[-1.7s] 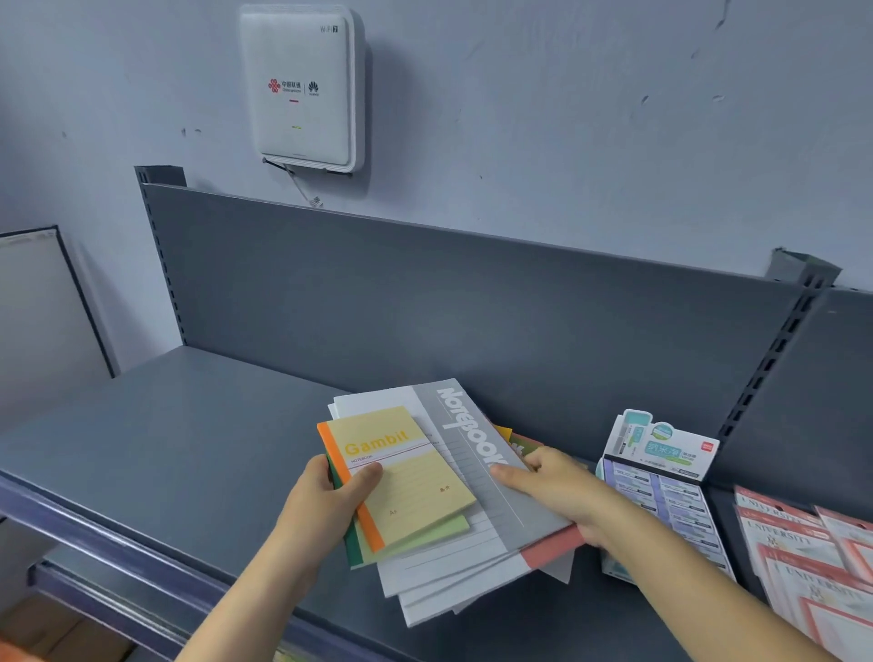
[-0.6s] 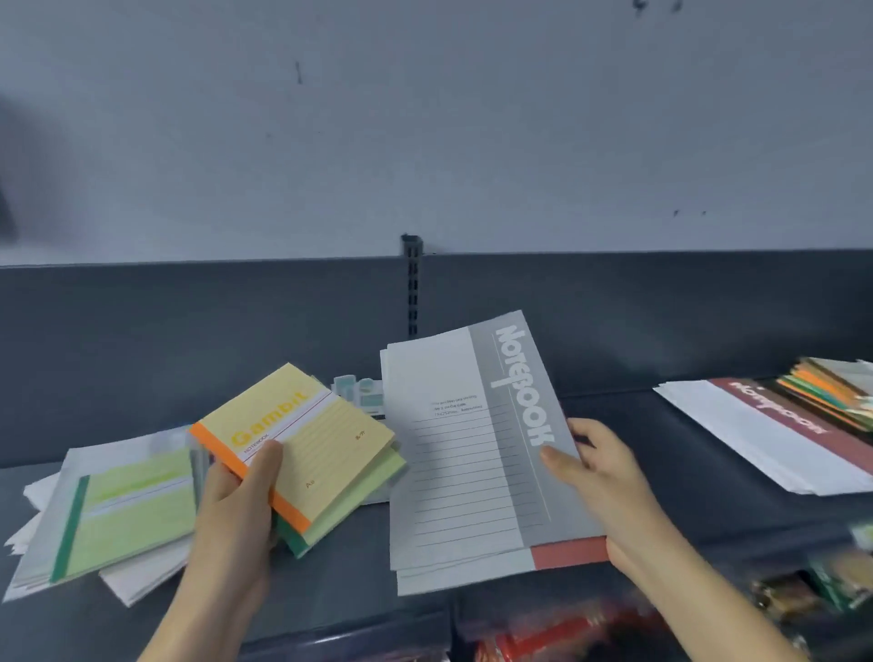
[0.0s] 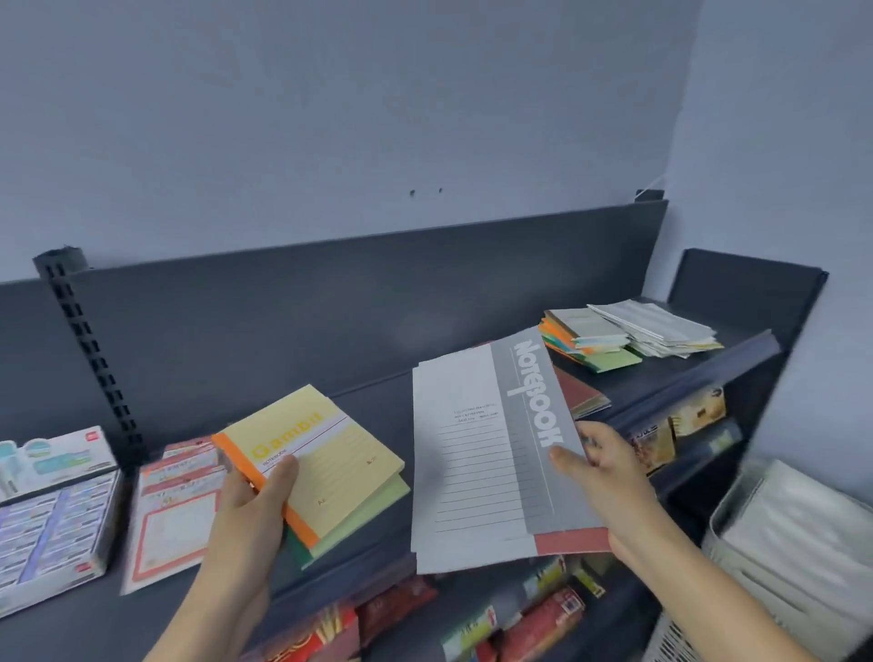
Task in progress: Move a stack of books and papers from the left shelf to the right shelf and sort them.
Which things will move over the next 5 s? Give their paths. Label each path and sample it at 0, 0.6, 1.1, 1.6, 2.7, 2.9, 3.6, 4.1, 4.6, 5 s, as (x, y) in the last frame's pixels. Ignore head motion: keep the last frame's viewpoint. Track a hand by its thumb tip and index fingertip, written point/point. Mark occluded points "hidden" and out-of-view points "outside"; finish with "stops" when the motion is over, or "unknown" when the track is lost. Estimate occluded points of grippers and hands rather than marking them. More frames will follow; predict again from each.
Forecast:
small yellow and green Gambit notebooks: (312, 464) (433, 341) (505, 324) (588, 306) (581, 309) hidden hidden hidden hidden hidden
large grey-striped notebooks: (498, 450) (514, 379) (523, 374) (523, 374) (523, 374) (523, 374) hidden hidden hidden hidden
left hand: (290, 452)/(296, 441) (412, 340)/(419, 334) (482, 325)/(486, 323) (563, 306)/(558, 307) (369, 406)/(353, 388) (181, 534)/(152, 508) unknown
right hand: (547, 444)/(556, 427) (537, 358)/(540, 351) (573, 354)/(568, 346) (655, 325)/(651, 321) (487, 320)/(488, 330) (360, 372)/(354, 377) outside outside outside outside

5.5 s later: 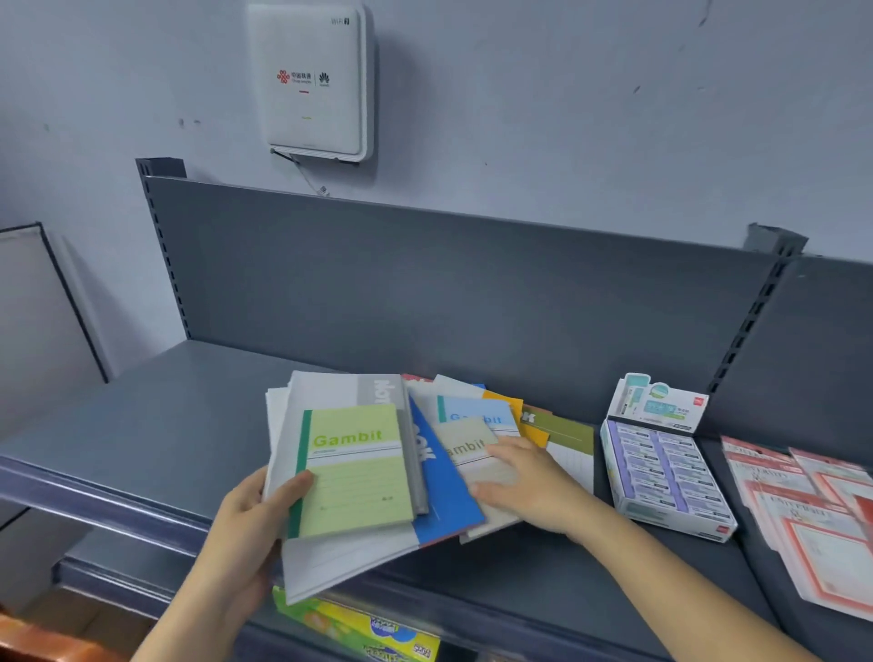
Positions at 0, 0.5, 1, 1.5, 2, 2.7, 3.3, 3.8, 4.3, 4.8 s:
small green Gambit notebook: (351, 468) (288, 490) (294, 503) (234, 522) (216, 525) (219, 503) (217, 498) (255, 477) hidden hidden
medium grey-striped notebooks: (355, 407) (297, 417) (294, 431) (284, 422) (262, 424) (252, 414) (246, 405) (283, 392) (348, 385) (667, 421)
large blue-striped notebook: (402, 505) (342, 524) (358, 526) (363, 507) (348, 508) (366, 502) (383, 476) (415, 477) (417, 358) outside
small grey and light blue Gambit notebooks: (477, 457) (475, 456) (435, 398) (306, 503) (282, 504) (288, 518) (290, 507) (330, 489) (432, 550) outside
orange-striped notebook: hidden hidden (467, 467) (467, 467) (456, 420) (449, 412) (469, 404) (458, 299) (483, 456) outside
small yellow Gambit notebook: hidden (403, 416) (403, 416) (403, 416) (403, 416) (421, 400) (446, 375) (448, 294) (396, 464) outside
bunch of orange-striped notebooks: hidden hidden hidden (388, 428) (388, 428) (438, 421) (457, 406) (424, 296) (518, 570) outside
left hand: (313, 480)/(326, 470) (250, 501)/(266, 486) (254, 511)/(269, 492) (276, 519)/(263, 498) (257, 511)/(237, 492) (258, 537)/(262, 490) (257, 530)/(262, 482) (296, 483)/(310, 455) (400, 465)/(420, 435) outside/(846, 561)
right hand: (465, 478)/(481, 433) (463, 466)/(509, 411) (448, 396)/(445, 383) (399, 452)/(410, 388) (458, 459)/(443, 429) (451, 425)/(445, 418) (460, 399)/(461, 393) (487, 362)/(486, 332) (557, 521)/(485, 475) outside

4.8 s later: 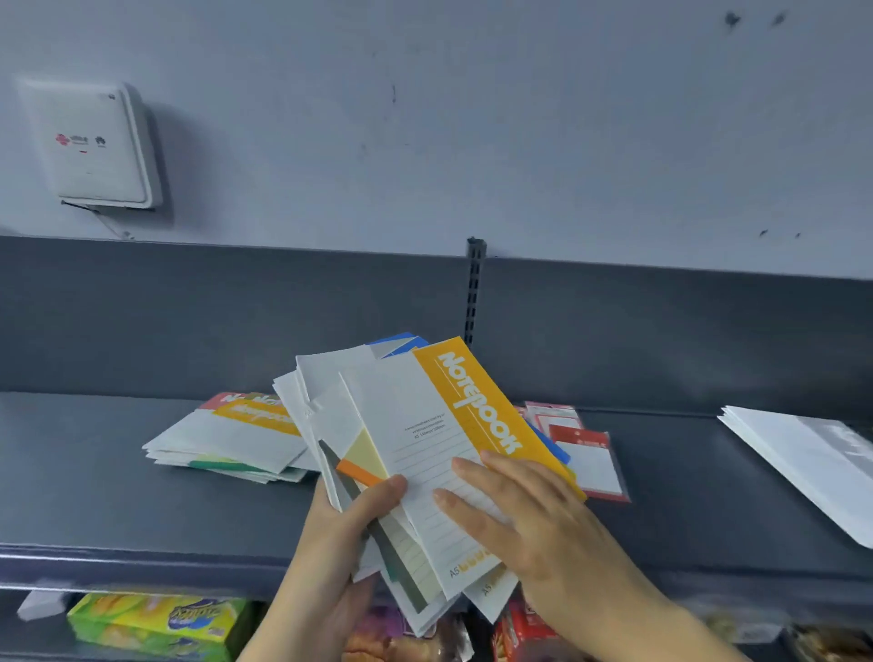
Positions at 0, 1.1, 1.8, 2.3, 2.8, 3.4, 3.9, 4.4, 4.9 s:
medium grey-striped notebooks: (327, 375) (743, 366) (838, 344) outside outside outside (869, 332) outside outside
large blue-striped notebook: (398, 344) (817, 356) outside outside hidden hidden hidden hidden hidden
small grey and light blue Gambit notebooks: (398, 560) (765, 495) (847, 456) outside outside outside outside outside outside
orange-striped notebook: (450, 450) (840, 456) outside outside outside outside stops
small yellow Gambit notebook: (366, 464) (842, 409) outside outside outside outside outside outside outside
bunch of orange-striped notebooks: (484, 584) outside outside outside outside outside outside outside outside
left hand: (412, 492)/(395, 438) (790, 442)/(754, 419) (869, 409)/(840, 397) outside outside outside outside/(868, 393) outside outside
right hand: (510, 573)/(439, 495) outside outside outside outside outside outside outside outside

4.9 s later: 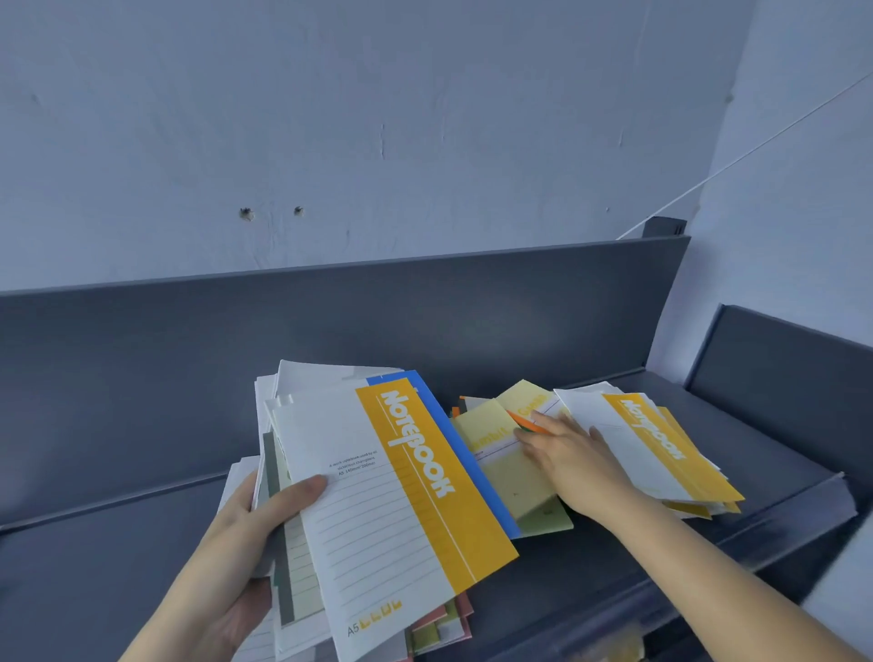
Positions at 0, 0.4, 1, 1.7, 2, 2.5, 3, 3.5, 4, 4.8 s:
small yellow and green Gambit notebooks: (535, 407) (557, 403) (569, 419) (587, 389) (505, 414) stops
small green Gambit notebook: hidden hidden hidden hidden hidden hidden (287, 412) (373, 365) (452, 347) (414, 427)
medium grey-striped notebooks: (316, 377) (321, 370) (343, 365) (336, 353) (320, 347) (306, 351) (294, 364) (414, 320) (489, 310) (398, 354)
small grey and light blue Gambit notebooks: (292, 560) (295, 566) (313, 547) (311, 536) (293, 534) (290, 537) (323, 515) (440, 442) (509, 424) (478, 438)
bunch of orange-striped notebooks: (389, 512) (395, 505) (407, 502) (404, 483) (388, 480) (383, 485) (428, 457) (571, 381) (690, 449) (674, 444)
left hand: (329, 490)/(336, 458) (336, 492)/(339, 455) (348, 479)/(358, 451) (346, 466)/(356, 435) (327, 462)/(339, 434) (333, 472)/(328, 434) (338, 479)/(332, 449) (424, 432)/(417, 393) (498, 411)/(483, 378) (392, 394)/(409, 387)
right hand: (528, 438)/(511, 428) (541, 420)/(532, 410) (607, 487)/(590, 421) (609, 387)/(609, 391) (557, 450)/(533, 453) (499, 392)/(484, 401) (460, 443)/(461, 436) (597, 396)/(582, 396) (711, 464)/(727, 457) (466, 410)/(456, 412)

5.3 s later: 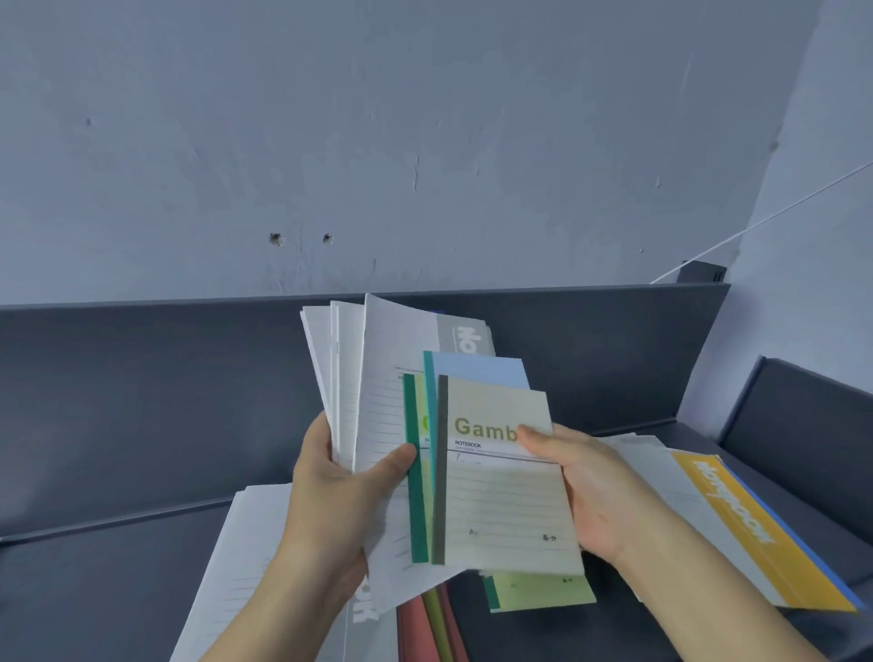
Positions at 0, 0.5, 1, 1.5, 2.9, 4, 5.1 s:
small green Gambit notebook: (420, 468) (429, 495) (487, 489) hidden hidden hidden (470, 452)
medium grey-striped notebooks: (398, 389) (381, 381) (327, 397) (371, 435) (169, 443) (464, 481) (706, 514)
large blue-striped notebook: hidden (377, 262) (431, 436) (480, 498) (392, 465) (322, 593) (322, 593)
small grey and light blue Gambit notebooks: (505, 471) (518, 493) (547, 484) (545, 493) stops
left hand: (413, 451)/(387, 406) (382, 424)/(341, 381) (307, 438)/(278, 391) (350, 472)/(332, 422) (140, 488)/(158, 455) (427, 499)/(429, 468) (539, 503)/(540, 491)
right hand: (512, 431)/(491, 428) (523, 451)/(505, 450) (543, 454)/(545, 451) (490, 403)/(478, 394) (457, 433)/(428, 442) (502, 523)/(515, 467) (695, 499)/(678, 462)

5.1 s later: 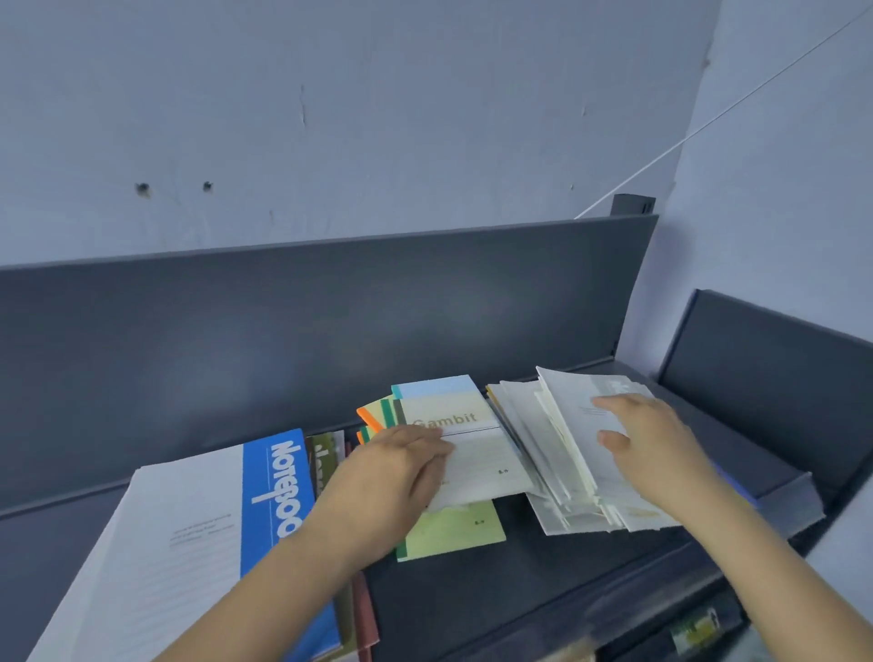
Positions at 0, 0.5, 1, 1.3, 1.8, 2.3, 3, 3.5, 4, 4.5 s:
medium grey-striped notebooks: (607, 444) (483, 426) hidden hidden hidden hidden hidden hidden hidden hidden
left hand: (440, 449)/(449, 437) outside unknown
right hand: (603, 431)/(592, 395) (315, 477)/(300, 454) unknown

